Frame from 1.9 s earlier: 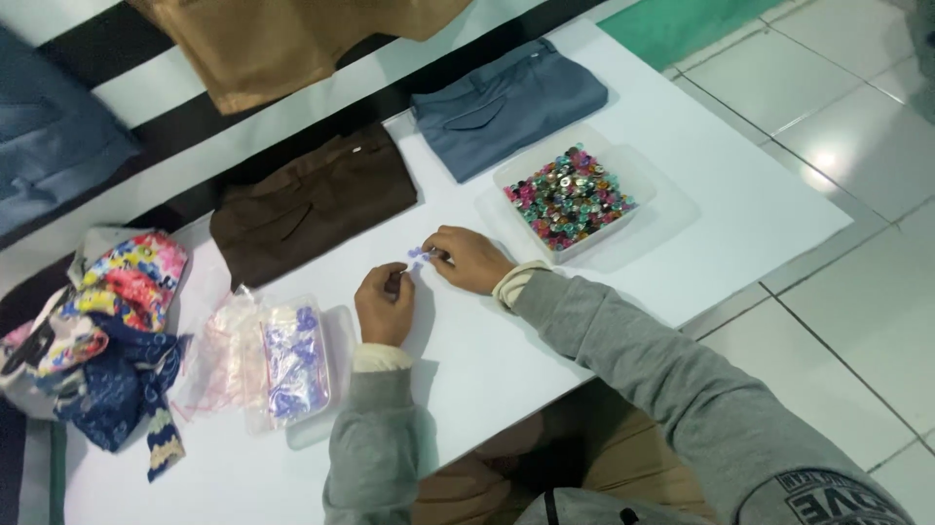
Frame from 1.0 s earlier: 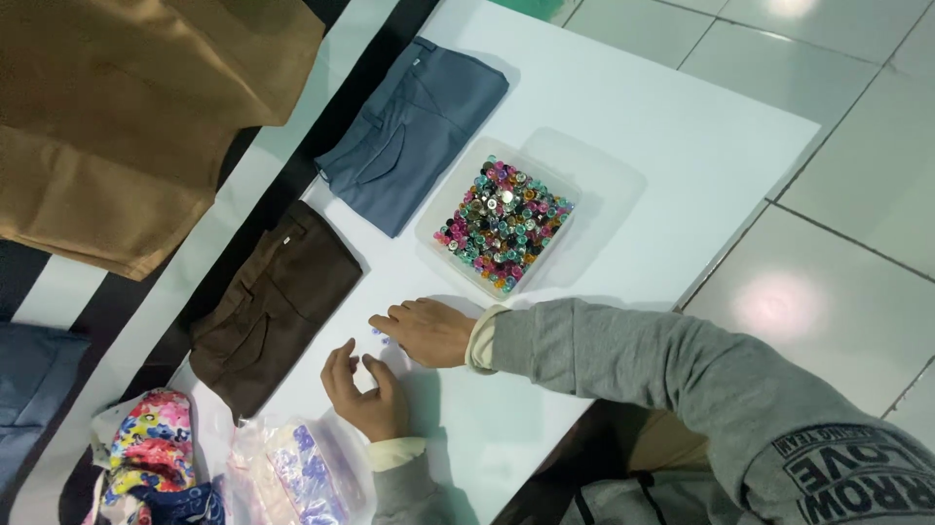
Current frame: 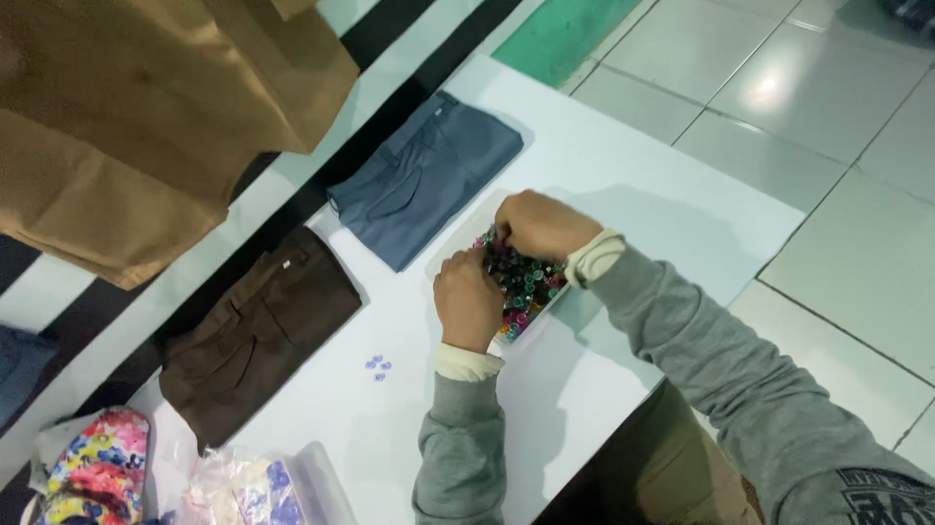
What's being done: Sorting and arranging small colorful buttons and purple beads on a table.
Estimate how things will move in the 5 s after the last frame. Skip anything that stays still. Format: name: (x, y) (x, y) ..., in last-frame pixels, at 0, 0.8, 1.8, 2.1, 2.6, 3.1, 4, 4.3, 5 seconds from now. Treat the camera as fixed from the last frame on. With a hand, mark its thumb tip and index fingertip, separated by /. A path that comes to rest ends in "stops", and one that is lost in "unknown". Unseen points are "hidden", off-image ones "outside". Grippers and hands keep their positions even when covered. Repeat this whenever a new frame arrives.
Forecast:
left hand: (481, 278)/(483, 259) (485, 255)/(481, 245) (477, 278)/(484, 240) (480, 280)/(491, 265) (475, 280)/(485, 256) (440, 267)/(459, 236) (453, 263)/(475, 244) (454, 262)/(474, 244) (496, 296)/(510, 300)
right hand: (510, 239)/(507, 247) (488, 225)/(479, 228) (518, 252)/(492, 249) (518, 223)/(499, 214) (509, 223)/(489, 212) (506, 228)/(489, 217) (500, 240)/(480, 227) (527, 253)/(520, 260) (513, 195)/(508, 198)

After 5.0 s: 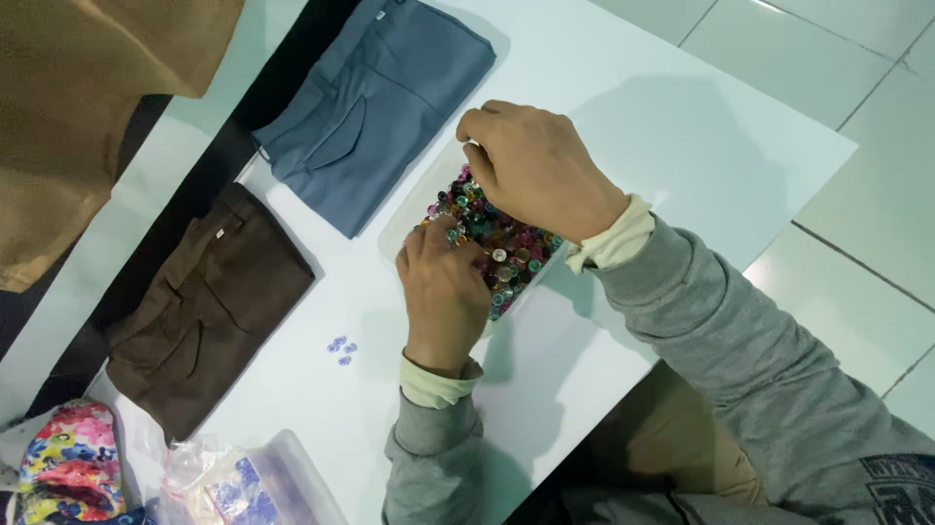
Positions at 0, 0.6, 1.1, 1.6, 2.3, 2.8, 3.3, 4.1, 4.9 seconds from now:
left hand: (465, 265)/(482, 267) (471, 244)/(473, 240) (479, 240)/(484, 233) (437, 224)/(439, 209) (430, 244)/(428, 241) (426, 251)/(428, 247) (430, 249)/(428, 242) (440, 248)/(432, 244) (432, 248)/(422, 238)
right hand: (472, 143)/(468, 147) (487, 137)/(483, 142) (493, 131)/(486, 136) (449, 162)/(431, 157) (436, 160)/(453, 185) (427, 215)/(466, 235) (447, 202)/(445, 195) (441, 214)/(455, 206) (408, 222)/(445, 242)

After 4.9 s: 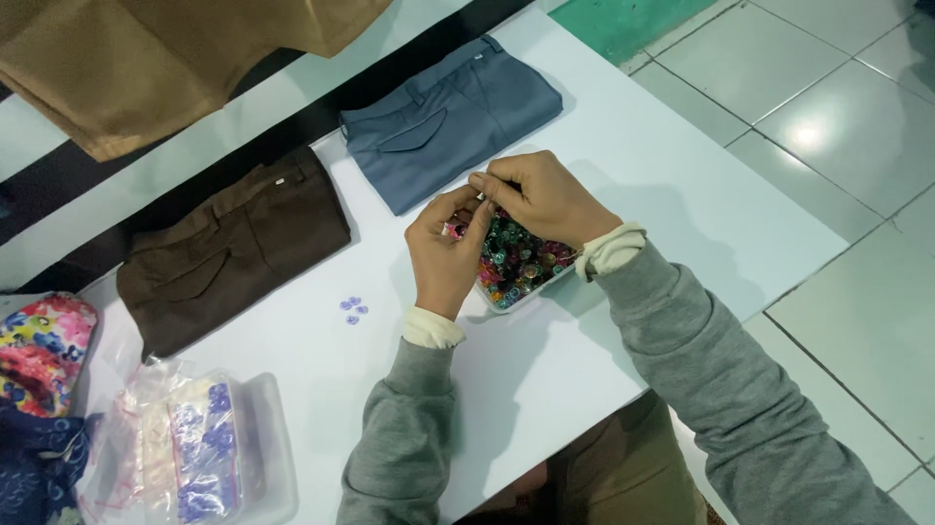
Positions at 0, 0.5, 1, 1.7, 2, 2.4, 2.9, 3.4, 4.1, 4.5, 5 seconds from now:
pinch of translucent purple buttons: (481, 195) (468, 197) (459, 196) (473, 200) hidden hidden hidden (472, 192) stops
left hand: (490, 202)/(484, 190) (467, 201)/(467, 196) (452, 203)/(461, 196) (473, 204)/(472, 196) unknown
right hand: (478, 173)/(499, 205) (516, 195)/(533, 222) (505, 242)/(499, 225) (529, 202)/(524, 203) (518, 209)/(517, 211) (521, 211)/(519, 209) (523, 209)/(520, 203) (502, 266)/(489, 237) (538, 155)/(543, 162) (518, 206)/(519, 215) (541, 167)/(550, 189)

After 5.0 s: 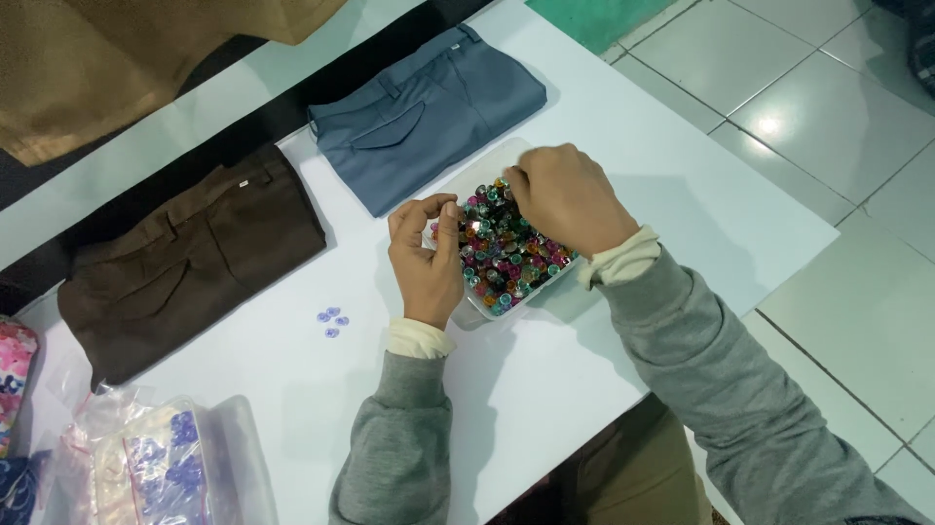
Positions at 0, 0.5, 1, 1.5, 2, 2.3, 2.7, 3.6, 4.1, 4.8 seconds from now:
right hand: (519, 172)/(528, 193) (504, 202)/(501, 211) (517, 219)/(509, 214) (491, 208)/(484, 200) (499, 182)/(489, 170) (498, 172)/(492, 167) (510, 204)/(500, 192) (514, 247)/(504, 226) (510, 174)/(503, 177) (511, 207)/(497, 197)

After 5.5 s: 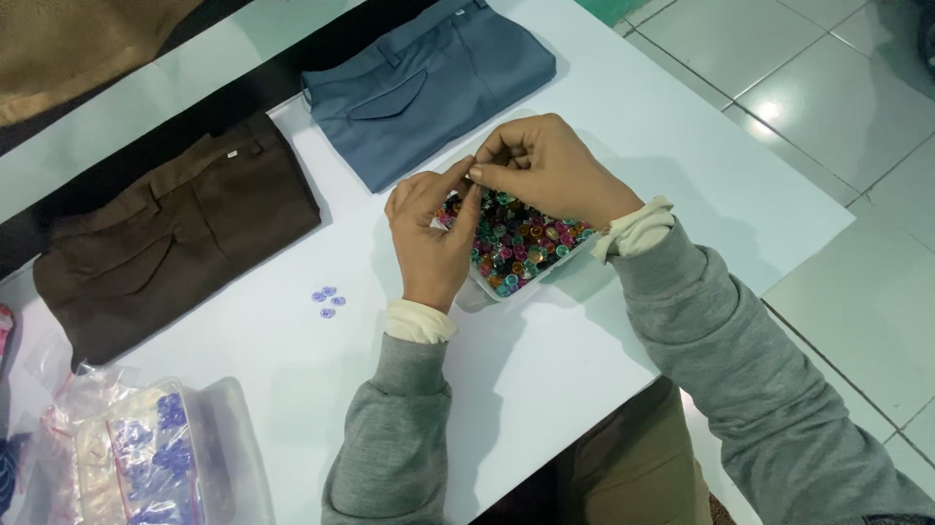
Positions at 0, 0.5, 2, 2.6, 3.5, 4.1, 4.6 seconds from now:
pinch of translucent purple buttons: (472, 178) (452, 183) (469, 202) (475, 210) (476, 209) (479, 208) (479, 185)
left hand: (474, 186)/(470, 162) (446, 177)/(456, 172) (471, 209)/(470, 204) (468, 218)/(478, 205) (472, 220)/(481, 204) (475, 218)/(483, 209) (483, 196)/(473, 170)
right hand: (472, 171)/(472, 170) (471, 197)/(480, 190) (538, 176)/(537, 180) (517, 196)/(498, 185) (504, 167)/(497, 156) (497, 179)/(498, 194) (490, 183)/(478, 194)

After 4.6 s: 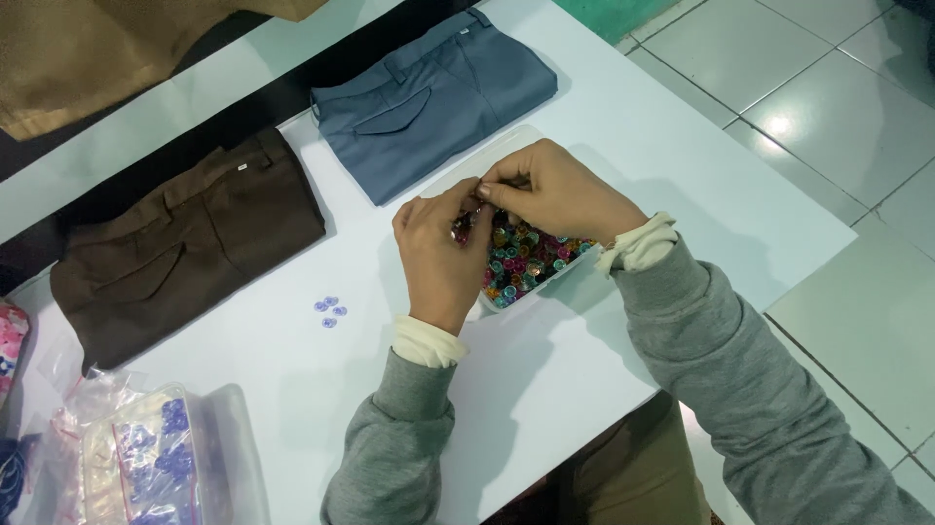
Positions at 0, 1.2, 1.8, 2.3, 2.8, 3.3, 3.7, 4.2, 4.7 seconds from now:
pinch of translucent purple buttons: (482, 197) (481, 200) (482, 200) (481, 203) (481, 200) (481, 204) (476, 195) (397, 251) (321, 339)
left hand: (486, 208)/(476, 183) (477, 206)/(482, 196) (476, 211)/(483, 193) (480, 210)/(485, 194) (478, 210)/(483, 195) (481, 212)/(485, 196) (478, 205)/(475, 186) (399, 255)/(394, 246) (327, 349)/(320, 335)
right hand: (493, 195)/(481, 206) (506, 180)/(504, 183) (504, 182)/(482, 186) (534, 193)/(535, 194) (531, 212)/(542, 205) (514, 197)/(508, 193) (483, 189)/(487, 189) (485, 154)/(508, 187) (434, 255)/(429, 243)

